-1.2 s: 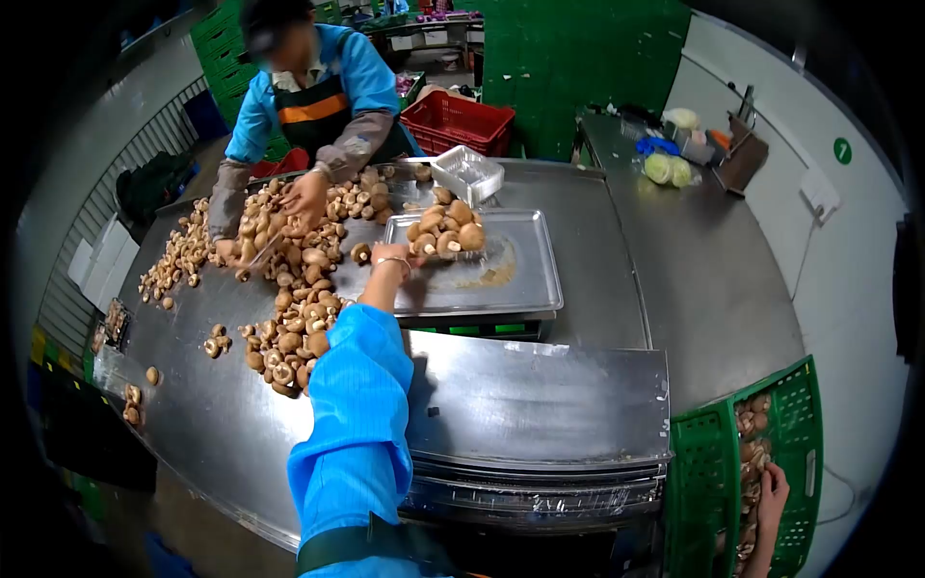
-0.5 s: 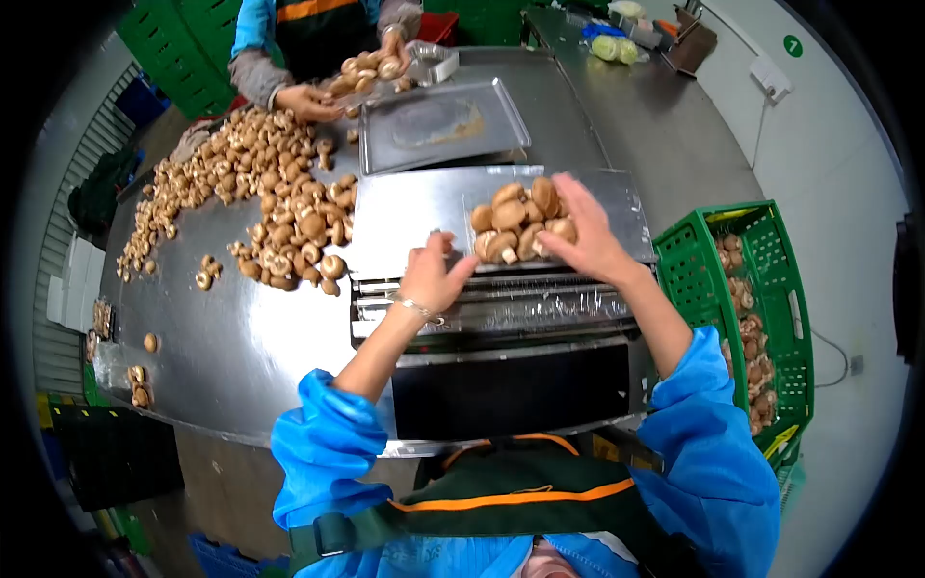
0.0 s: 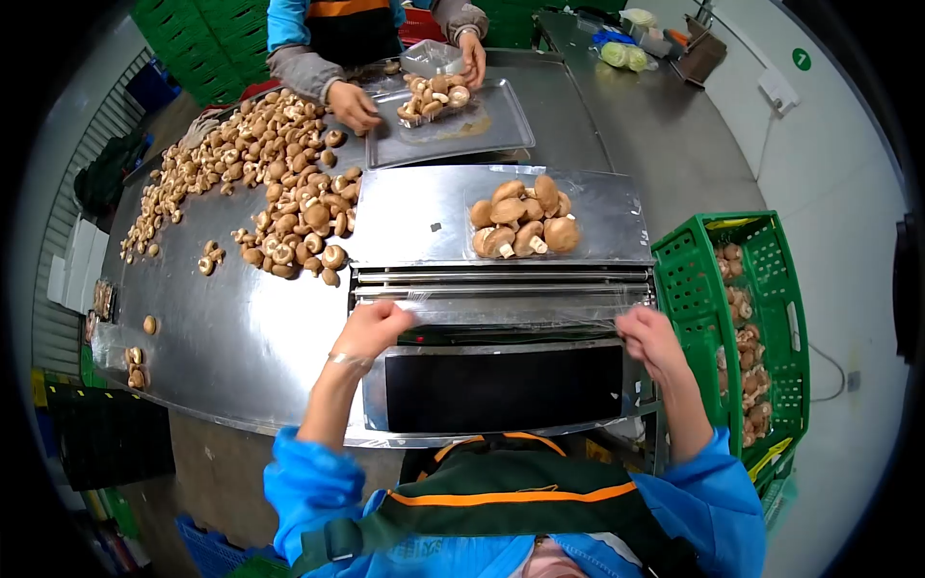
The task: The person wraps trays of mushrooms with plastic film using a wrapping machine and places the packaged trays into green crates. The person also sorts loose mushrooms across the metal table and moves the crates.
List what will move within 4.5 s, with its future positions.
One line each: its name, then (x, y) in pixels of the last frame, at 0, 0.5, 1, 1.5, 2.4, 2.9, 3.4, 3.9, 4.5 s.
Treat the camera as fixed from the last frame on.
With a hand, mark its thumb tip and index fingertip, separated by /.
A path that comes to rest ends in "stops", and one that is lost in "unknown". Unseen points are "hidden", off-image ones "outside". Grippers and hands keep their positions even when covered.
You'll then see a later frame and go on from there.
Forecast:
clear tray of brown mushrooms: (522, 221) (522, 221) (533, 267) (519, 381) (541, 462) (745, 438) (748, 417) (757, 381) hidden
clear tray of brown mushrooms: (434, 100) (434, 100) (434, 100) (434, 100) (434, 100) (434, 100) (434, 100) (439, 97) (525, 220)
clear plastic wrapping film: (513, 311) (515, 196) (522, 289) (528, 308) stops
left hand: (410, 315)/(404, 330) (470, 129)/(481, 137) (471, 208)/(494, 230) (433, 363)/(437, 375) (556, 437)/(566, 426) (519, 328)/(523, 319) (399, 123)/(398, 122) (401, 112)/(403, 112) (481, 241)/(470, 238)
right hand: (622, 316)/(632, 333) (572, 143)/(562, 143) (598, 212)/(571, 239) (599, 363)/(580, 371) (607, 492)/(590, 444) (785, 416)/(766, 413) (739, 401)/(725, 404) (746, 329)/(737, 333) (563, 239)/(563, 197)

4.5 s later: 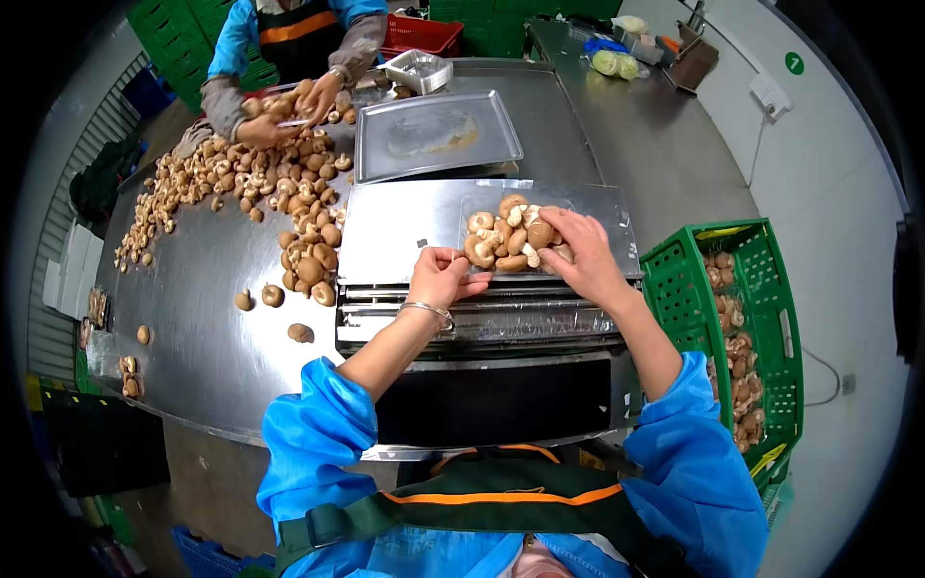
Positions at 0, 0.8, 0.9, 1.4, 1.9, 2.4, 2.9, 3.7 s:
clear tray of brown mushrooms: (512, 236) (519, 235) (519, 235) (519, 235) (522, 259) (502, 397) (470, 477) (772, 429)
clear plastic wrapping film: (513, 321) (505, 321) (509, 323) (513, 209) (515, 299) (500, 315) stops
left hand: (467, 258)/(456, 255) (421, 319)/(399, 319) (416, 319)/(401, 333) (431, 134)/(453, 142) (457, 206)/(476, 225) (415, 379)/(422, 389) (410, 462)/(417, 465) (545, 354)/(547, 347)
right hand: (549, 256)/(548, 214) (584, 311)/(598, 315) (597, 317)/(603, 327) (598, 136)/(587, 134) (576, 217)/(552, 240) (582, 378)/(569, 374) (531, 458)/(531, 451) (809, 405)/(795, 417)

